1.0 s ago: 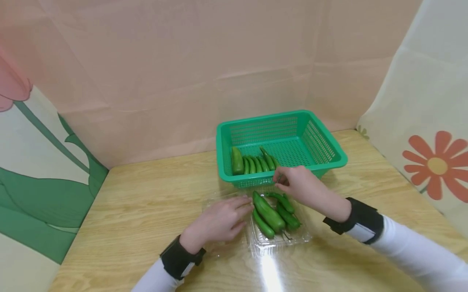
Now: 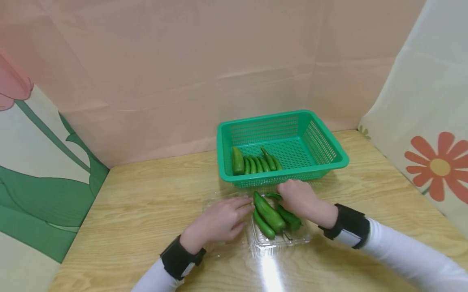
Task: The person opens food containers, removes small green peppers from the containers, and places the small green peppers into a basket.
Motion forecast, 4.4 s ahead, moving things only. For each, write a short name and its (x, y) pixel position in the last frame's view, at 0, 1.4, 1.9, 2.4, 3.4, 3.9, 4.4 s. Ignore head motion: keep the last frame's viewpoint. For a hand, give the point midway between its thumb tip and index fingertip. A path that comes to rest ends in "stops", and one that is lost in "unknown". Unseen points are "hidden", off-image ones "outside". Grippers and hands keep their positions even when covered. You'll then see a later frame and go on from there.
small green pepper: hidden hidden (278, 197) (278, 195) (284, 195) (284, 187) (279, 166)
right hand: (294, 200) (293, 200) (290, 196) (289, 195) (291, 188) (290, 178) (289, 158)

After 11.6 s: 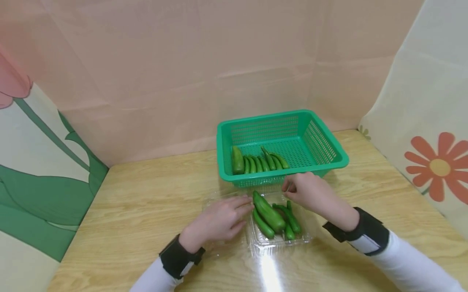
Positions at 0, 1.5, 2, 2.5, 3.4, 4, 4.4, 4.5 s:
small green pepper: (290, 217) (290, 220) (287, 213) (286, 205) (285, 186) (285, 159) (284, 143) (283, 140)
right hand: (296, 194) (299, 214) (295, 209) (295, 199) (296, 179) (296, 154) (294, 137) (293, 134)

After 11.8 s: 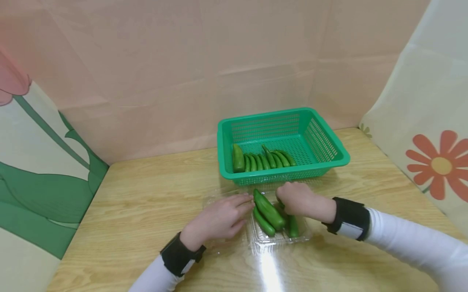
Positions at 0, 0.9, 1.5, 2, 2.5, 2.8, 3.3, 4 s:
small green pepper: (292, 223) (291, 224) (291, 224) (288, 216) (286, 203) (286, 195) (288, 179) (288, 154)
right hand: (298, 207) (298, 212) (297, 210) (291, 207) (289, 193) (289, 186) (293, 170) (293, 143)

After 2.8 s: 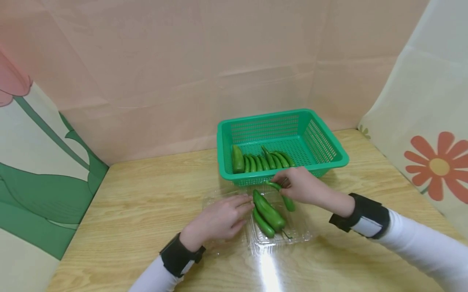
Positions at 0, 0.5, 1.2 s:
small green pepper: (285, 195) (287, 180) (288, 155)
right hand: (289, 187) (292, 170) (293, 144)

